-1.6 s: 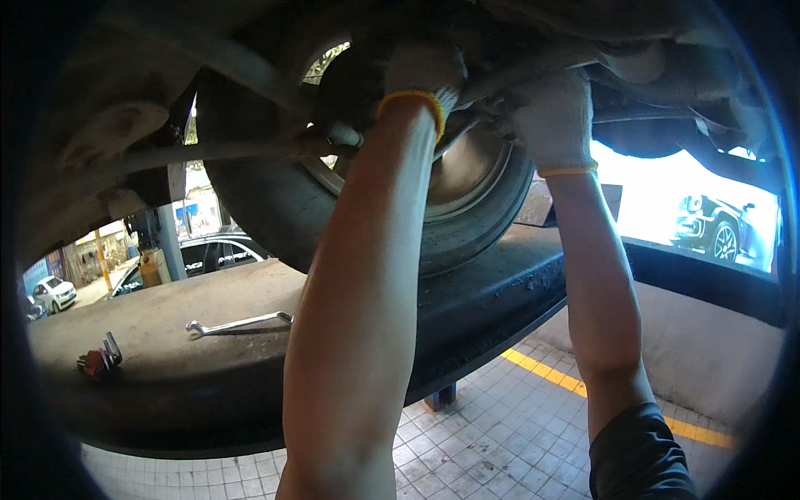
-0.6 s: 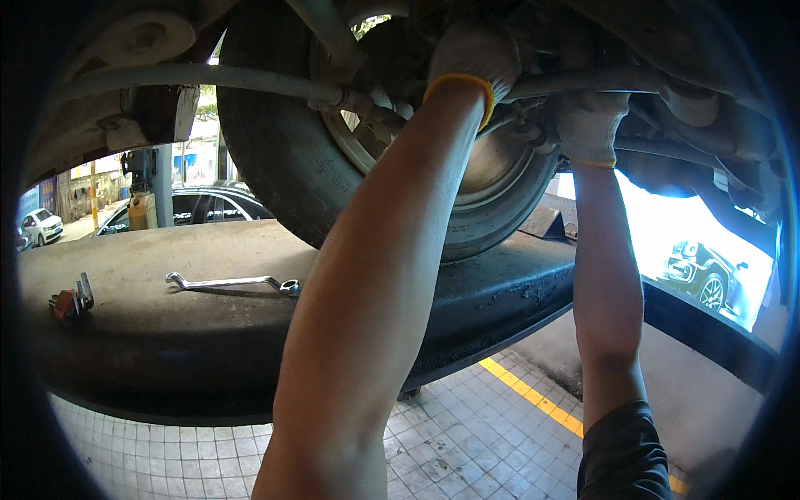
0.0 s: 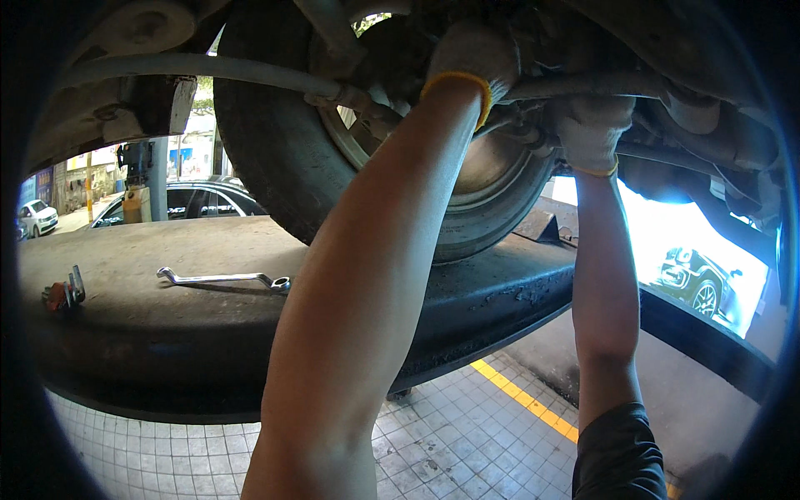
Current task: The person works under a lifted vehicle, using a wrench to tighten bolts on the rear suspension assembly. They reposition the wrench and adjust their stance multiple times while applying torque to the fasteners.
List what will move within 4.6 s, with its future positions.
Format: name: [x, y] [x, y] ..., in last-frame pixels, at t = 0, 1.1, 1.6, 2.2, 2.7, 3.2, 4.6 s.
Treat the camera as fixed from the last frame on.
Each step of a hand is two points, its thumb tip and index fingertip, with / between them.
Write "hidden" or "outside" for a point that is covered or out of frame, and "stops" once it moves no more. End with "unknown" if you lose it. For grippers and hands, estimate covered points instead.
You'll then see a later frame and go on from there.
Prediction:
left hand: [502, 40]/[496, 17] [501, 54]/[487, 58] [494, 55]/[482, 57] [492, 54]/[479, 59] [487, 64]/[475, 58] [486, 59]/[472, 58] [500, 51]/[488, 54]
right hand: [558, 72]/[564, 69] [544, 83]/[557, 85] [562, 50]/[574, 43] [559, 62]/[573, 54] [564, 81]/[578, 76] [566, 85]/[568, 81] [544, 93]/[553, 86]

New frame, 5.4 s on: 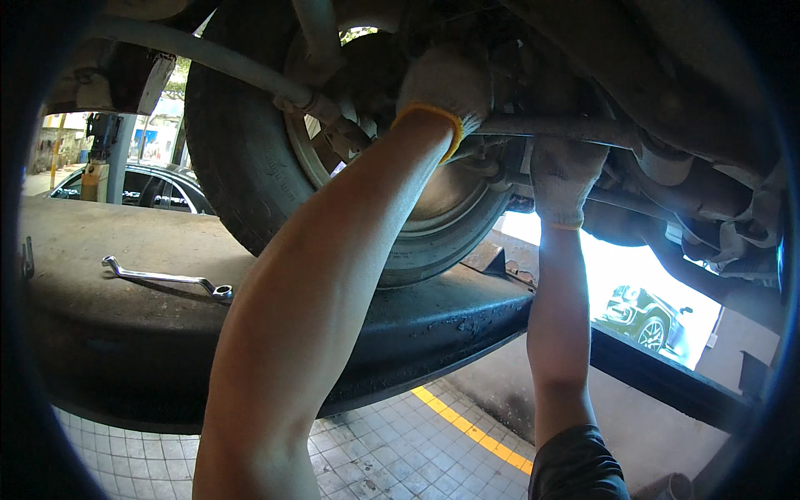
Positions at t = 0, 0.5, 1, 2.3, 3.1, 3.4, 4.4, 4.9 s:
dark-handled wrench: [535, 94] [536, 96] [531, 100] [536, 98] [535, 95] [523, 98] [519, 98] [525, 94]
right hand: [534, 123]/[549, 115] [532, 110]/[551, 104] [506, 120]/[518, 114] [531, 124]/[542, 117] [530, 117]/[534, 108] [509, 117]/[512, 113] [502, 134]/[522, 128] [521, 94]/[550, 86]

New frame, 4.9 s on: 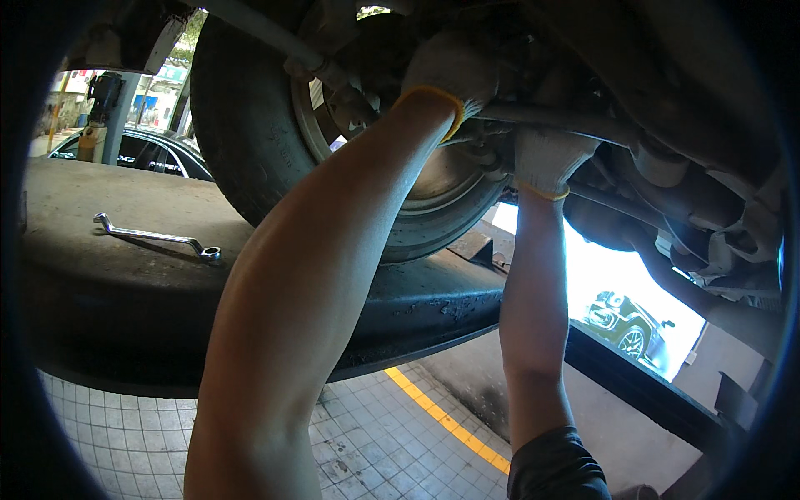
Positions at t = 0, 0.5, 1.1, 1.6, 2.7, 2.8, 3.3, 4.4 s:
dark-handled wrench: [530, 87] [529, 87] [509, 89] [513, 79] [539, 91] [539, 92] [528, 89] [539, 87]
left hand: [472, 75]/[464, 76] [476, 73]/[464, 77] [491, 65]/[493, 48] [480, 66]/[477, 54] [474, 74]/[466, 72] [475, 75]/[466, 72] [477, 68]/[465, 69] [473, 66]/[474, 44]
right hand: [526, 87]/[556, 83] [534, 82]/[565, 80] [479, 125]/[493, 117] [476, 134]/[488, 121] [544, 110]/[559, 108] [539, 112]/[555, 111] [506, 125]/[525, 114] [552, 127]/[563, 122]

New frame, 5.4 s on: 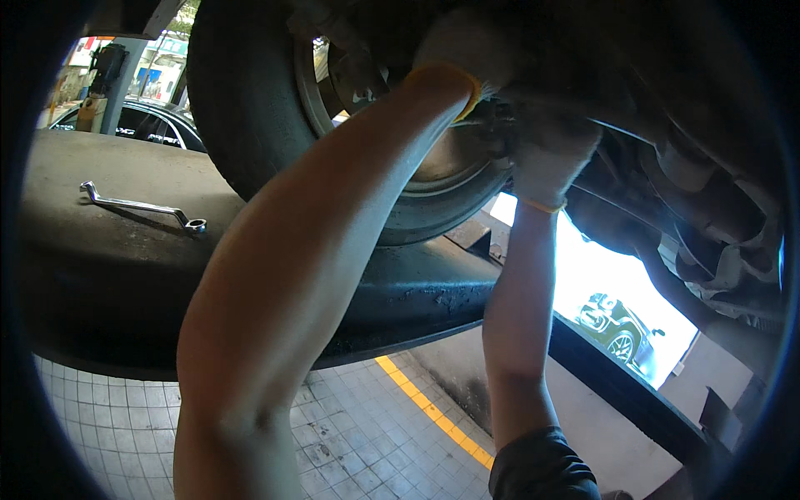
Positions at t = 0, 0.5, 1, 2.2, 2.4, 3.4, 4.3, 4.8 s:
dark-handled wrench: [535, 77] [523, 75] [553, 77] [546, 74] [526, 65] [550, 73] [519, 75] [537, 72]
left hand: [504, 48]/[501, 36] [512, 37]/[518, 17] [488, 48]/[489, 32] [494, 51]/[491, 39] [502, 49]/[500, 35] [485, 53]/[476, 56] [504, 44]/[504, 30] [493, 49]/[485, 46]
right hand: [518, 95]/[535, 100] [471, 102]/[482, 96] [552, 113]/[556, 109] [531, 102]/[541, 97] [478, 106]/[486, 101] [555, 86]/[576, 97] [465, 107]/[476, 94] [510, 121]/[533, 99]

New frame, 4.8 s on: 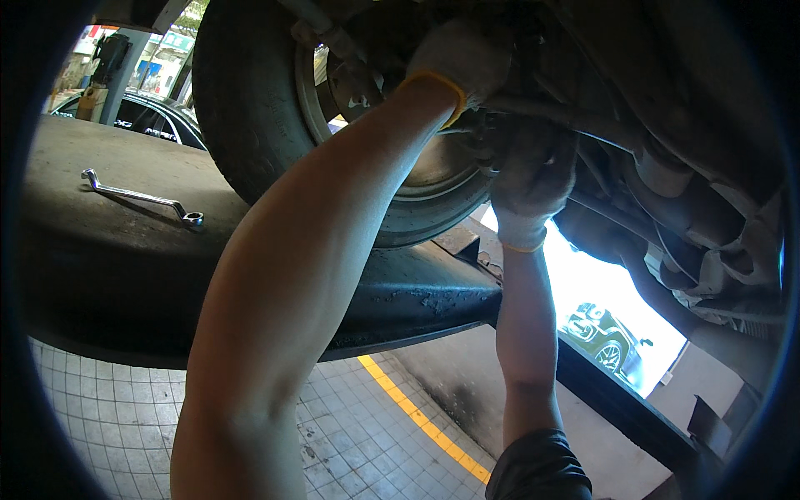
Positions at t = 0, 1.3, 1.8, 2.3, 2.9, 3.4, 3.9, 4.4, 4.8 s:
dark-handled wrench: [528, 82] [541, 87] [510, 85] [539, 85] [545, 87] [545, 86] [516, 81] [536, 87] [537, 88]
left hand: [486, 60]/[479, 56] [490, 60]/[485, 51] [501, 53]/[503, 39] [499, 54]/[513, 23] [494, 53]/[501, 23] [494, 53]/[494, 33] [497, 56]/[494, 40] [496, 56]/[494, 41] [498, 55]/[499, 35]
right hand: [499, 129]/[521, 109] [536, 106]/[541, 109] [465, 120]/[472, 112] [543, 130]/[539, 122] [551, 123]/[564, 125] [551, 110]/[559, 121] [473, 120]/[485, 119] [527, 139]/[537, 125] [535, 114]/[563, 116]

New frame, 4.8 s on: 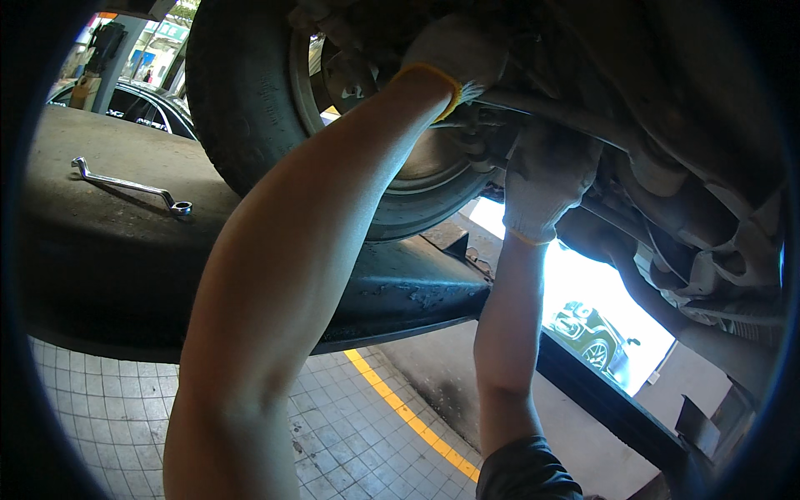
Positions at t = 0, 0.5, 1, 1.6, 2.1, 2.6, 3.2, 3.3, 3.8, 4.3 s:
dark-handled wrench: [532, 85] [534, 84] [536, 83] [512, 78] [529, 84] [531, 85] [525, 88] [513, 81] [526, 82] [532, 86]
left hand: [494, 51]/[496, 32] [499, 48]/[509, 18] [484, 53]/[476, 54] [487, 51]/[479, 49] [487, 51]/[479, 51] [484, 55]/[476, 56] [484, 66]/[470, 66] [488, 61]/[477, 58] [488, 50]/[482, 48] [486, 56]/[476, 55]
right hand: [530, 110]/[558, 114] [533, 106]/[552, 117] [544, 102]/[549, 115] [463, 131]/[465, 122] [529, 126]/[544, 122] [539, 115]/[559, 107] [503, 106]/[521, 103] [477, 108]/[487, 102] [513, 129]/[527, 105] [541, 107]/[546, 117]

